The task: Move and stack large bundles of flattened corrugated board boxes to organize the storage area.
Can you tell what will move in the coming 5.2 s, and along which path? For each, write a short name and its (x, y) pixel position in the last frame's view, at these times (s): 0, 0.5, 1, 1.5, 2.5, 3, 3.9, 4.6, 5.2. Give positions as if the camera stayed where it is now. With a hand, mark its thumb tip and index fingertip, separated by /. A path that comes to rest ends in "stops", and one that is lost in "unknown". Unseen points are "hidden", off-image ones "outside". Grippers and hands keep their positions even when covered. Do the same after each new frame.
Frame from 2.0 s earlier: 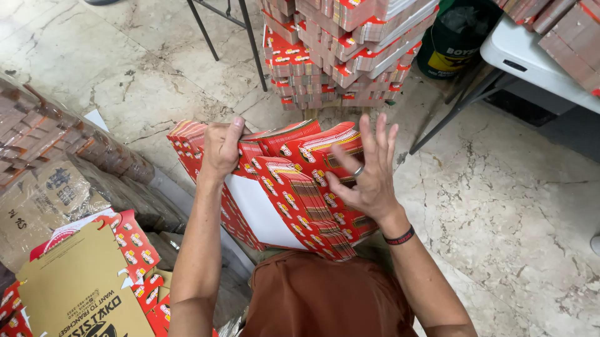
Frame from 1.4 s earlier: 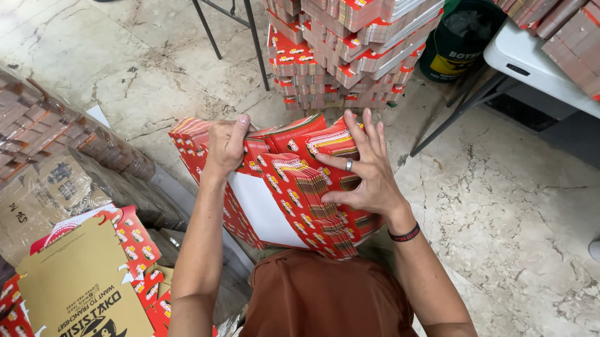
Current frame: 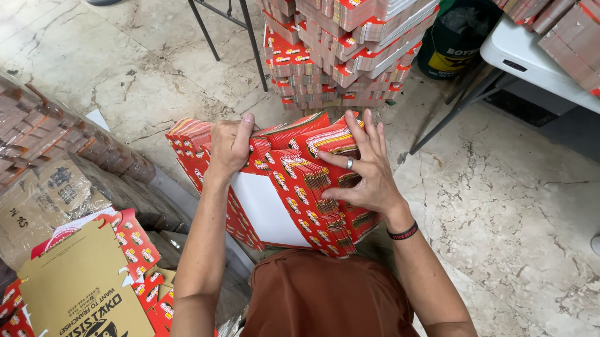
bundle of red flattened boxes: (272, 187) (272, 186) (271, 187) (272, 187) (278, 181) (319, 170) (340, 168) (344, 164) (344, 164)
left hand: (248, 116)/(249, 147) (248, 117)/(251, 147) (250, 117)/(251, 148) (253, 114)/(253, 149) (267, 100)/(257, 138) (357, 118)/(343, 134) (357, 135)/(341, 135) (363, 137)/(349, 135) (363, 136)/(351, 133)
right hand: (318, 198)/(319, 154) (319, 192)/(319, 156) (317, 202)/(316, 157) (317, 197)/(317, 157) (335, 176)/(334, 156) (386, 153)/(411, 155) outside outside outside

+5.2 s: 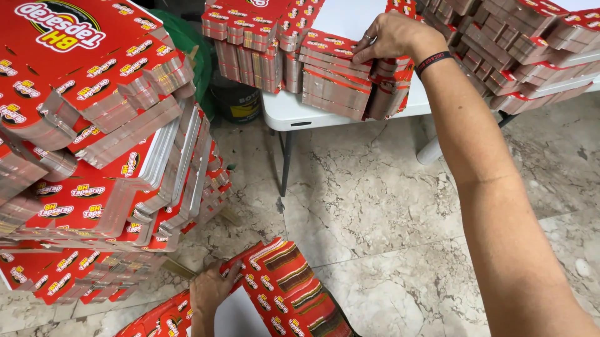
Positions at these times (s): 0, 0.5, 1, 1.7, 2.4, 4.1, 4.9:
bundle of red flattened boxes: (246, 304) (246, 302) (247, 304) (245, 303) (246, 303) outside outside
left hand: (239, 263)/(224, 263) (240, 263)/(224, 262) (240, 263)/(226, 262) (240, 263)/(226, 263) (242, 262)/(227, 260) (244, 301)/(242, 289) outside

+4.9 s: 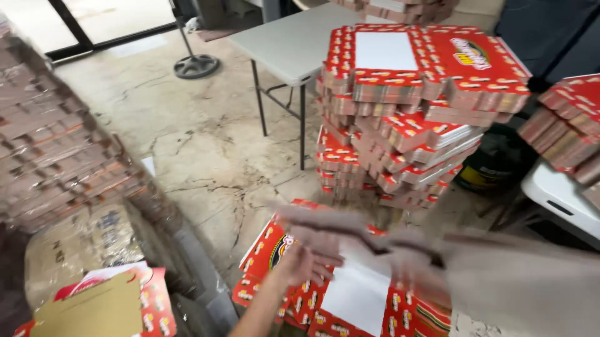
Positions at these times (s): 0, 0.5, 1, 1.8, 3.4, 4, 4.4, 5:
bundle of red flattened boxes: (333, 286) (337, 287) (340, 286) (363, 256) (368, 272) (406, 120) (401, 29) (406, 75)
single red flattened box sheet: hidden (328, 287) (332, 292) (351, 260) (360, 280) (397, 126) (396, 31) (401, 73)
left hand: (307, 232)/(341, 258) (272, 237)/(268, 228) (282, 230)/(278, 235) (280, 243)/(279, 231) (265, 265)/(262, 244) (299, 115)/(303, 125) outside (346, 38)/(338, 60)

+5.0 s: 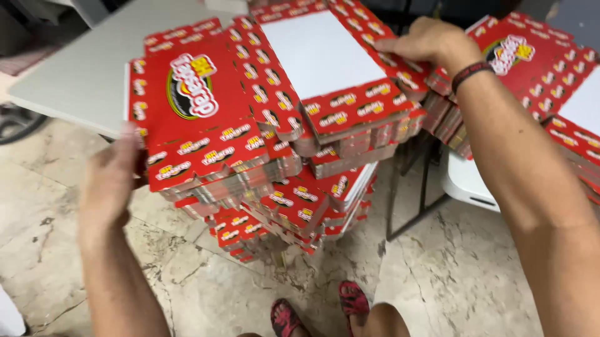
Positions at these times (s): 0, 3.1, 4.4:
bundle of red flattened boxes: (272, 94) (251, 66) (251, 66)
single red flattened box sheet: (267, 82) (249, 59) (249, 59)
bundle of red flattened boxes: (553, 89) (568, 83) outside
left hand: (129, 120)/(147, 141) (300, 313)/(299, 297) outside/(331, 325)
right hand: (371, 41)/(413, 47) outside outside

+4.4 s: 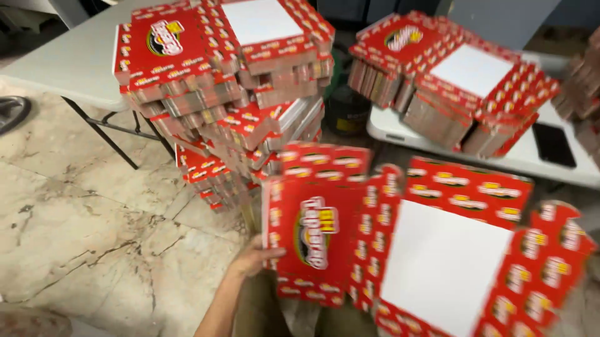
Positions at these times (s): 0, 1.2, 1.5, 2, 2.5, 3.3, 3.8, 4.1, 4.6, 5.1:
bundle of red flattened boxes: (412, 243) (271, 265) (272, 269) (284, 246) (279, 283) (267, 279) (245, 272) (242, 288) (234, 323) (249, 323)
right hand: (487, 323)/(481, 297) (383, 257)/(394, 246) (391, 277)/(391, 253) (355, 246)/(381, 261) (331, 236)/(352, 236) (277, 210)/(302, 202) (264, 207)/(294, 191) (258, 263)/(294, 238) (230, 290)/(265, 269) (252, 311)/(284, 277)

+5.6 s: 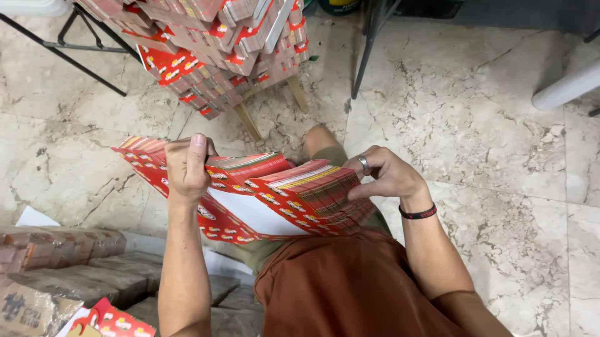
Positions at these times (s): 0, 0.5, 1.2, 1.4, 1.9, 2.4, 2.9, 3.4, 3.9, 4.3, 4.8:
bundle of red flattened boxes: (253, 195) (255, 202) (247, 201) (244, 202) (241, 201) (240, 203) (242, 205) (243, 206) (242, 205) (236, 211) (236, 211)
left hand: (198, 135)/(212, 170) (177, 147)/(200, 181) (164, 141)/(192, 171) (161, 141)/(188, 170) (160, 138)/(188, 168) (162, 138)/(189, 167) (171, 138)/(196, 169) (168, 146)/(194, 176) (173, 145)/(194, 177) (169, 148)/(192, 178) (165, 151)/(191, 179)
right hand: (347, 205)/(338, 184) (329, 211)/(338, 205) (328, 200)/(312, 168) (319, 194)/(304, 166) (317, 192)/(304, 166) (312, 194)/(297, 167) (328, 197)/(298, 170) (317, 218)/(293, 175) (315, 183)/(301, 173) (316, 221)/(298, 179) (310, 213)/(292, 174)

